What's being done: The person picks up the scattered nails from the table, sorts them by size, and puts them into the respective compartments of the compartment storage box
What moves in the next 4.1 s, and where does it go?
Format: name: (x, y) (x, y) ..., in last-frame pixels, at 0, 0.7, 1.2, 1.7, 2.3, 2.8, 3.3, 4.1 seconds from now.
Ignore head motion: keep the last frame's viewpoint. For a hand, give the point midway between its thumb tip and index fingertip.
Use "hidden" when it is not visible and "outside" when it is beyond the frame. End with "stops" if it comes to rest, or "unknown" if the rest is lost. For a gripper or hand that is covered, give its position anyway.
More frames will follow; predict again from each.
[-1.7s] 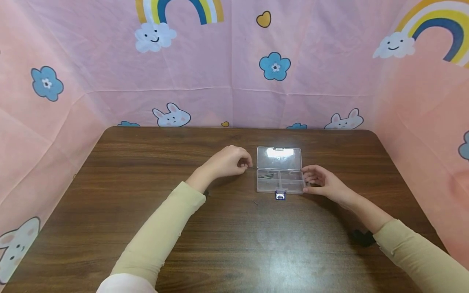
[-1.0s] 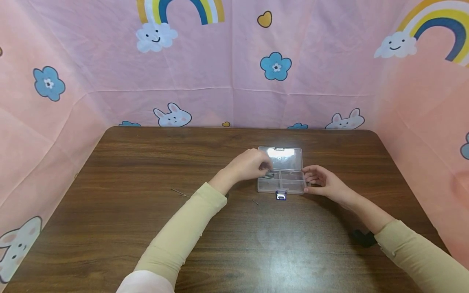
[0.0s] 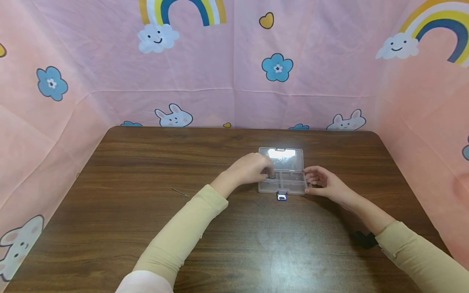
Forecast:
long metal nail: (180, 192) (180, 192) (180, 192) (180, 192) (180, 192) (180, 192) (181, 193) (192, 178)
left hand: (261, 175) (235, 170) (215, 169) (198, 171) (180, 179) (171, 186) (170, 189) (180, 177)

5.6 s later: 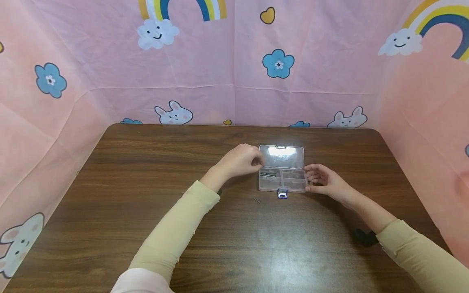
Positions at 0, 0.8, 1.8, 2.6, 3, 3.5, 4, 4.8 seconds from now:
left hand: (254, 166) (260, 172) (245, 167) (214, 171) (205, 178) (197, 184) (196, 188) (194, 187)

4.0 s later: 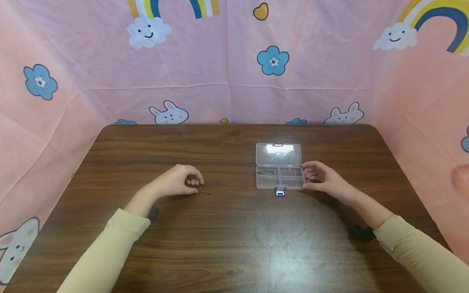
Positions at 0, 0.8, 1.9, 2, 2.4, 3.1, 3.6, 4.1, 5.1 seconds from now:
long metal nail: (203, 193) (204, 188) (243, 169) (248, 169) (261, 167) (270, 169) hidden hidden hidden
left hand: (193, 188) (191, 187) (227, 169) (231, 168) (245, 168) (257, 168) (257, 170) (258, 171) (249, 178)

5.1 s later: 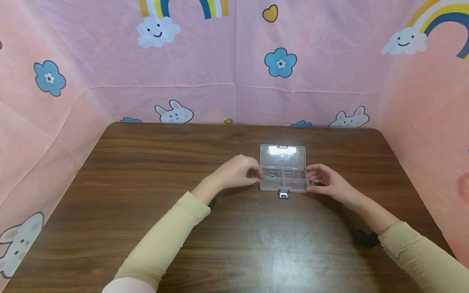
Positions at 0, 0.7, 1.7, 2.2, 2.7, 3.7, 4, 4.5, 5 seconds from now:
short metal nail: (259, 200) (259, 200) (259, 199) (259, 199) (262, 191) (270, 183) hidden hidden hidden
left hand: (253, 179) (250, 193) (250, 198) (247, 197) (252, 190) (261, 182) (260, 181) (247, 177) (225, 172)

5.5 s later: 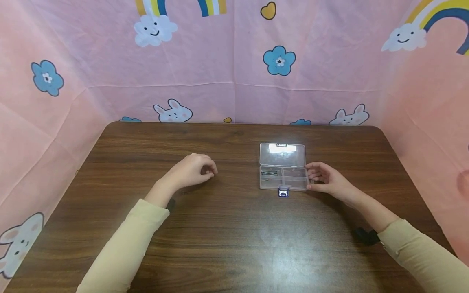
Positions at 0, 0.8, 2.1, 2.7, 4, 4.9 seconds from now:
short metal nail: (184, 191) (184, 191) (188, 190) (192, 186) (261, 173) (273, 181)
left hand: (206, 174) (188, 183) (181, 189) (184, 186) (250, 174) (264, 180)

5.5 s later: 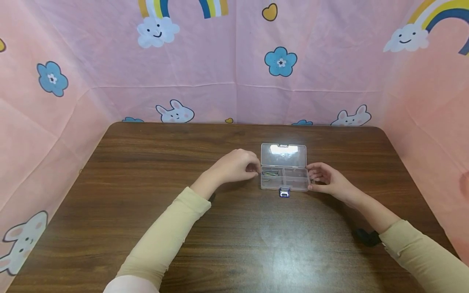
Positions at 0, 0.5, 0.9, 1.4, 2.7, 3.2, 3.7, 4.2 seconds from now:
short metal nail: hidden hidden (188, 193) (188, 193) (188, 193) (188, 191) (200, 183) (221, 175)
left hand: (249, 173) (228, 171) (210, 172) (192, 176) (180, 192) (179, 191) (190, 184) (212, 175)

